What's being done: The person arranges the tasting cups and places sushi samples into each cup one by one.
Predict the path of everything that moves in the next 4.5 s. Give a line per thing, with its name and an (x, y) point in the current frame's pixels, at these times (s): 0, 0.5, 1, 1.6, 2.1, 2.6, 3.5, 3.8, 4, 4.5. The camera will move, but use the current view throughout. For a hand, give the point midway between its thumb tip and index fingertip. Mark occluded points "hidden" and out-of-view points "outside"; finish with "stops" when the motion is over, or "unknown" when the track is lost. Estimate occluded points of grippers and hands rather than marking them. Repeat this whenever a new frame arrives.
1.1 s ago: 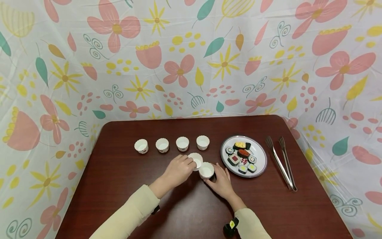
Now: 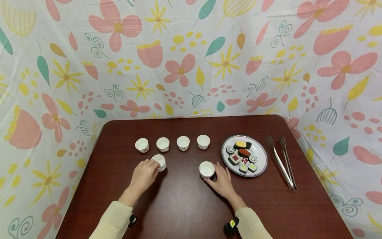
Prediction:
white paper cup: (159, 163) (145, 167) (138, 169) stops
left hand: (164, 168) (150, 172) (144, 174) (144, 174) (147, 171) (158, 167) (190, 161) (201, 164) (207, 167) (214, 173)

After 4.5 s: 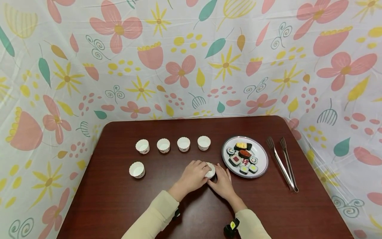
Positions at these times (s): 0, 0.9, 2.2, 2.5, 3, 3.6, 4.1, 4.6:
white paper cup: (208, 171) (208, 170) (196, 159) (190, 158) (176, 159) (164, 165) (161, 167) (162, 168)
left hand: (215, 174) (214, 176) (201, 165) (195, 164) (182, 164) (170, 170) stops

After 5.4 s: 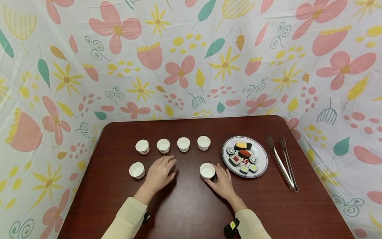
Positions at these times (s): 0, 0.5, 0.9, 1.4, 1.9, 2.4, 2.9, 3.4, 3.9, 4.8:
white paper cup: (207, 171) (207, 171) (207, 171) (207, 171) (208, 171) (208, 170) (208, 169) (205, 164) (194, 160) (186, 165)
left hand: (181, 167) (198, 166) (208, 168) (216, 174) (213, 177) (213, 177) (213, 174) (209, 170) (199, 166) (192, 170)

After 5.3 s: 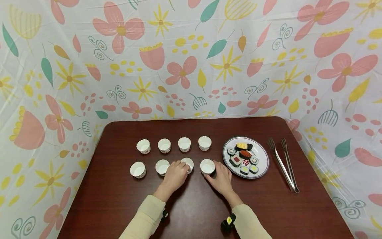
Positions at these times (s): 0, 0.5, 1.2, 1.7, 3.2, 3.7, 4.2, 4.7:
left hand: (192, 171) (192, 171) (192, 170) (191, 169) (163, 154) (154, 148) (151, 145) (149, 144)
right hand: (215, 169) (215, 169) (218, 168) (222, 168) (278, 167) (289, 165) (291, 165) (293, 166)

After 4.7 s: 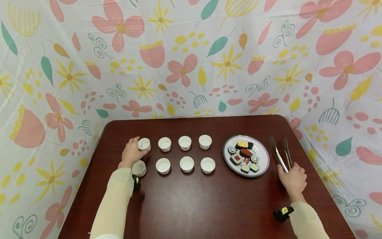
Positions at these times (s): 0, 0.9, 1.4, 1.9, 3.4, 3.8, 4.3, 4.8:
metal tongs: (284, 162) (284, 161) (285, 162) (285, 161) (271, 155) (269, 155) (267, 154) (265, 154)
right hand: (294, 165) (296, 168) (298, 170) (298, 168) (287, 165) (286, 164) (283, 163) (282, 164)

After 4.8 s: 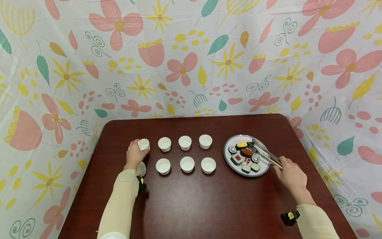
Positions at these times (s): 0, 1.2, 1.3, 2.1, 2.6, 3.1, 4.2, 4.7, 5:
metal tongs: (267, 155) (271, 149) (269, 148) (247, 138) (230, 136) (213, 135) (173, 139) (162, 141) (160, 141)
dark seaweed-wrapped sushi piece: (251, 145) (255, 138) (253, 136) (231, 128) (214, 127) (196, 127) (157, 135) (147, 139) (145, 140)
right hand: (283, 164) (289, 158) (287, 157) (265, 148) (247, 144) (230, 141) (191, 142) (180, 144) (177, 144)

